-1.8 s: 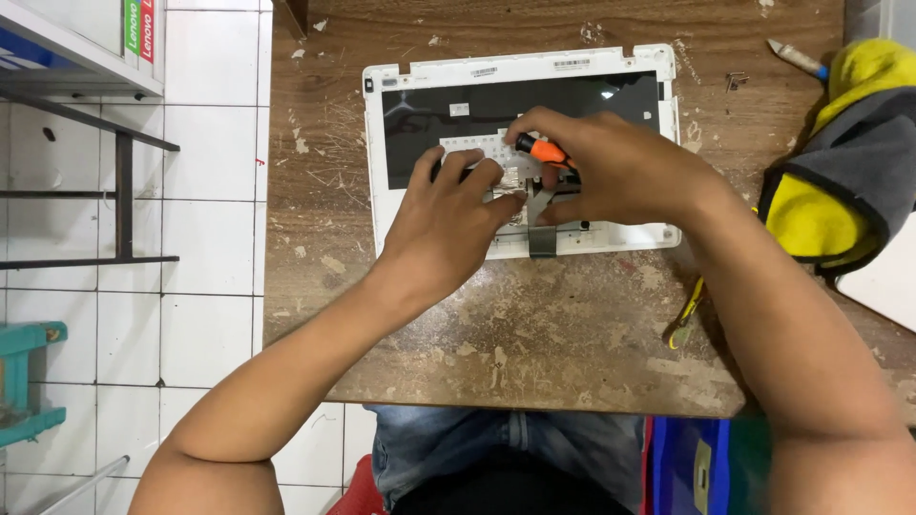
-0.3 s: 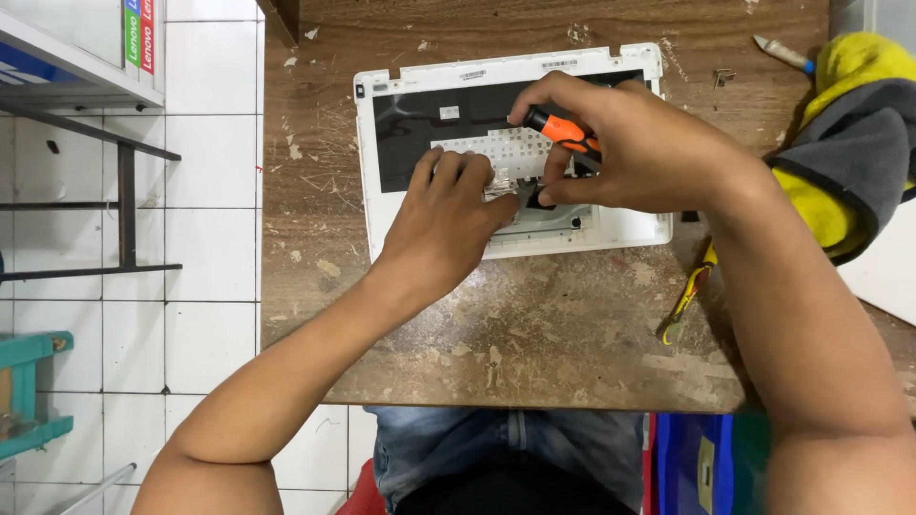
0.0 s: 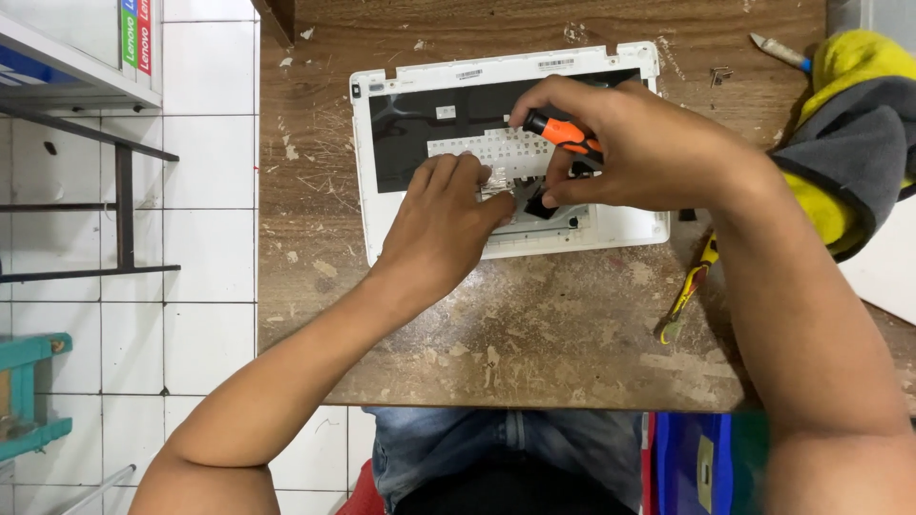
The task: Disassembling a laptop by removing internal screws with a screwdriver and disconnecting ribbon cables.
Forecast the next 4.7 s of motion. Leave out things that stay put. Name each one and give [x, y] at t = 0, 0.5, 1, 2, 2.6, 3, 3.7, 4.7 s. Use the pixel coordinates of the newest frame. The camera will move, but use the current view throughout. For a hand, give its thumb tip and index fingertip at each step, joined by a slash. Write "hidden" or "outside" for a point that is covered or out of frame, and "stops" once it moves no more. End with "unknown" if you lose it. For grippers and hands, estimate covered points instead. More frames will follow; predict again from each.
orange and black screwdriver: [564, 134] [559, 140] [530, 155] [523, 159] [600, 112] [717, 138] [724, 121] [657, 185]
grey flat ribbon cable: [534, 202] [536, 210] [530, 233] [529, 232] [529, 219] [529, 219] [529, 219] [539, 219]
left hand: [487, 220]/[500, 214] [504, 220]/[517, 196] [506, 220]/[497, 196] [483, 205]/[483, 203] [501, 219]/[497, 190] [509, 231]/[504, 184] [514, 218]/[512, 193] [555, 253]/[542, 210]
right hand: [556, 200]/[517, 130] [545, 193]/[517, 131] [530, 232]/[497, 161] [532, 231]/[497, 154] [575, 141]/[562, 75] [699, 130]/[721, 72] [694, 119]/[722, 110] [625, 202]/[657, 172]

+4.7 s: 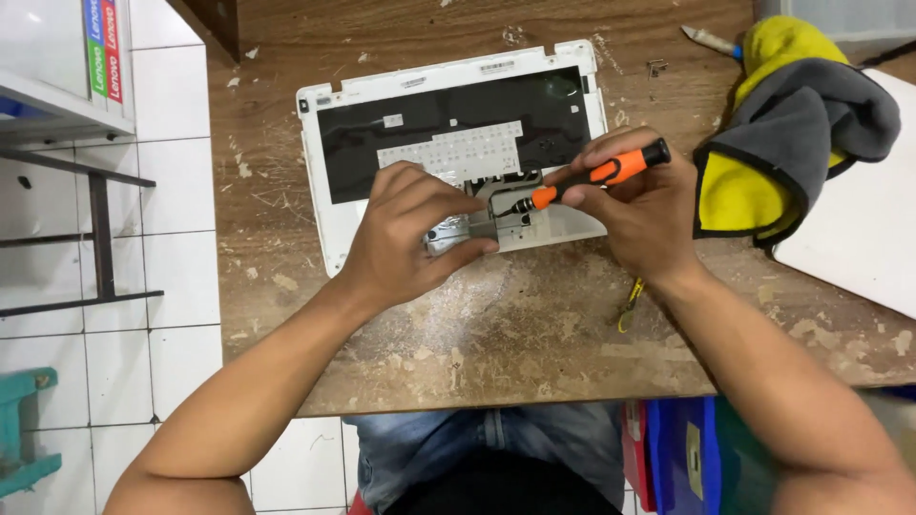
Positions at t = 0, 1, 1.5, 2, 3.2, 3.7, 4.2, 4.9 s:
orange and black screwdriver: [590, 179] [575, 189] [578, 188] [573, 191] [570, 194] [587, 174] [581, 173] [571, 180]
left hand: [498, 251]/[483, 211] [493, 237]/[478, 227] [489, 234]/[484, 228] [486, 230]/[484, 226] [481, 224]/[475, 224] [499, 238]/[487, 193] [509, 282]/[519, 217] [507, 277]/[516, 215]
right hand: [562, 197]/[588, 166] [555, 197]/[575, 176] [557, 194]/[577, 174] [550, 201]/[571, 177] [545, 204]/[562, 182] [565, 191]/[603, 130] [566, 192]/[612, 137] [552, 199]/[595, 153]

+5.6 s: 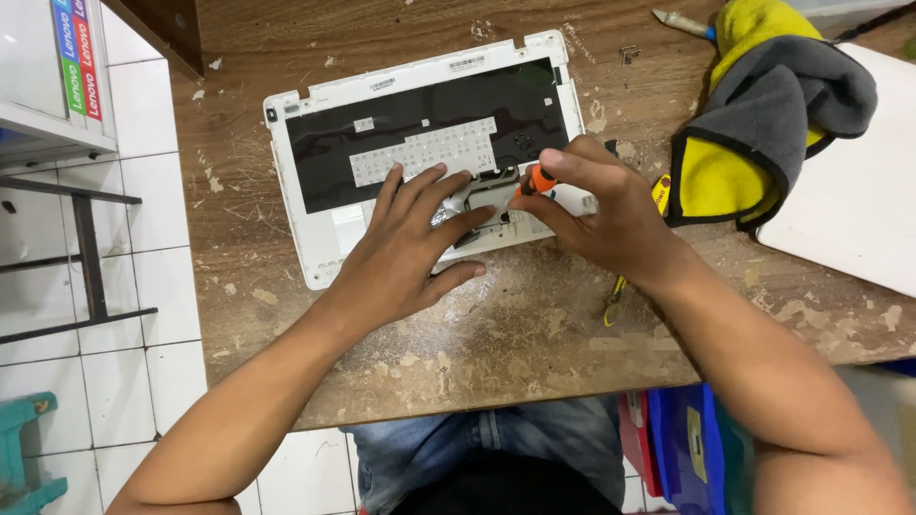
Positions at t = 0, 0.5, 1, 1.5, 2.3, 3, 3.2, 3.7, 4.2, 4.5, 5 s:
orange and black screwdriver: [535, 180] [537, 180] [534, 181] [533, 185] [526, 185] [536, 177] [540, 178] [541, 175] [547, 167] stops
grey flat ribbon cable: [465, 203] [466, 202] [465, 202] [464, 201] [457, 208] [458, 210] [460, 208] [459, 206] [459, 207] [459, 221] [465, 228]
left hand: [485, 269]/[491, 214] [484, 270]/[490, 215] [485, 270]/[489, 213] [483, 271]/[489, 214] [478, 270]/[487, 215] [477, 269]/[488, 213] [477, 269]/[487, 212] [477, 269]/[487, 213] [481, 267]/[484, 209] [481, 259]/[475, 200] [478, 260]/[478, 190]
right hand: [520, 207]/[539, 154] [524, 206]/[538, 155] [519, 202]/[539, 157] [523, 208]/[537, 168] [526, 206]/[530, 163] [529, 200]/[557, 168] [517, 206]/[560, 166] [521, 198]/[565, 162] [532, 187]/[574, 143] [543, 177]/[584, 128] [544, 186]/[578, 135]

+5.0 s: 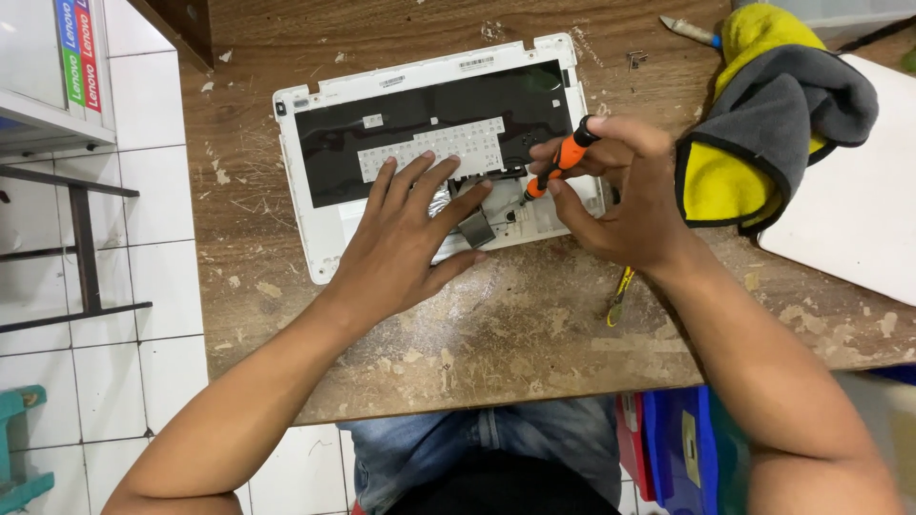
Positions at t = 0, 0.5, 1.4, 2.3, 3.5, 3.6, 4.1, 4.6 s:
orange and black screwdriver: [560, 160] [541, 178] [537, 184] [541, 185] [550, 181] [579, 154] [559, 144] [548, 147]
right hand: [553, 184]/[590, 134] [541, 202]/[558, 162] [527, 209]/[545, 178] [532, 211]/[555, 173] [533, 209]/[562, 164] [546, 190]/[615, 137] [533, 171]/[584, 123] [530, 174]/[567, 128]

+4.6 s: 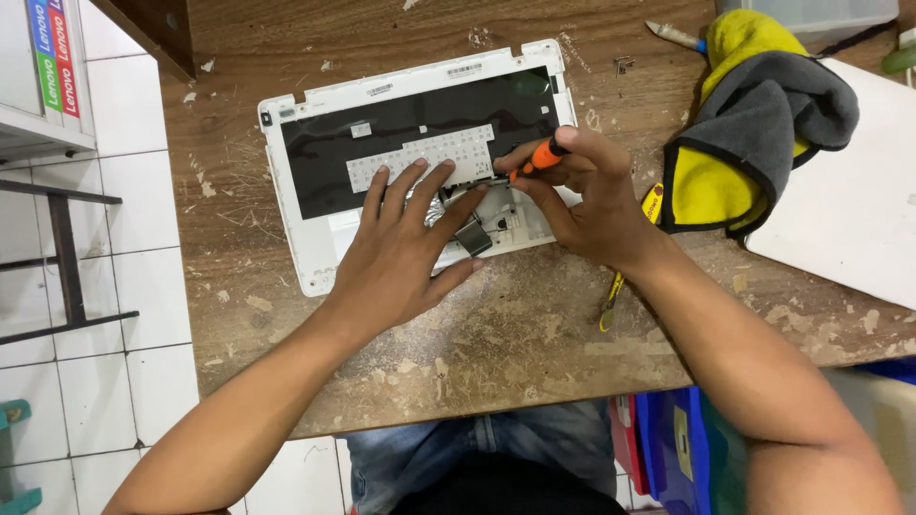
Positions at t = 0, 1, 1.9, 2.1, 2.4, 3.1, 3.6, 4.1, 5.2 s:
orange and black screwdriver: [538, 159] [523, 159] [558, 149] [581, 140] [546, 145] [537, 160] [537, 156] [611, 116] [605, 118]
left hand: [484, 263]/[479, 192] [483, 258]/[478, 189] [465, 265]/[462, 188] [476, 286]/[479, 193] [471, 276]/[474, 188] [468, 263]/[465, 199] [452, 244]/[451, 219] [465, 266]/[452, 237] [461, 263]/[456, 224]
right hand: [521, 183]/[557, 142] [520, 185]/[529, 136] [535, 169]/[593, 127] [547, 163]/[637, 106] [525, 173]/[572, 115] [522, 183]/[559, 137] [522, 182]/[556, 137] [577, 136]/[678, 80] [587, 125]/[618, 54]

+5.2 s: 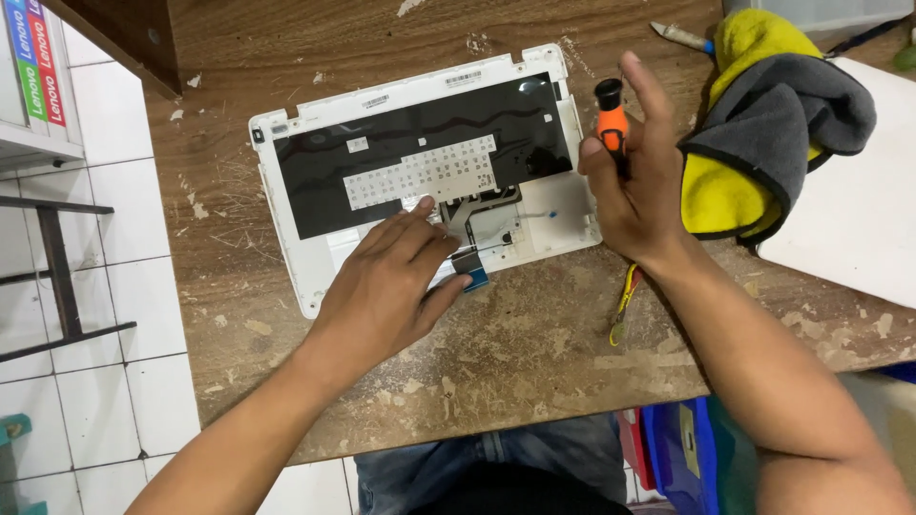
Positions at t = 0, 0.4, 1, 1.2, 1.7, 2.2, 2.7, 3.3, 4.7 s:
orange and black screwdriver: [614, 132] [550, 172] [572, 178] [588, 164] [619, 152] [637, 156] [585, 199] [434, 195] [371, 215]
left hand: [467, 283]/[460, 243] [468, 281]/[461, 243] [469, 280]/[463, 244] [470, 280]/[464, 244] [468, 278]/[461, 256] [412, 225]/[406, 208] [380, 226]/[363, 222] [374, 235]/[371, 235] [385, 231]/[358, 207]
right hand: [594, 138]/[628, 66] [559, 187]/[533, 150] [577, 184]/[562, 172] [593, 172]/[578, 157] [607, 152]/[584, 147] [620, 149]/[590, 160] [562, 211]/[552, 202] [417, 226]/[437, 150] [391, 222]/[368, 197]

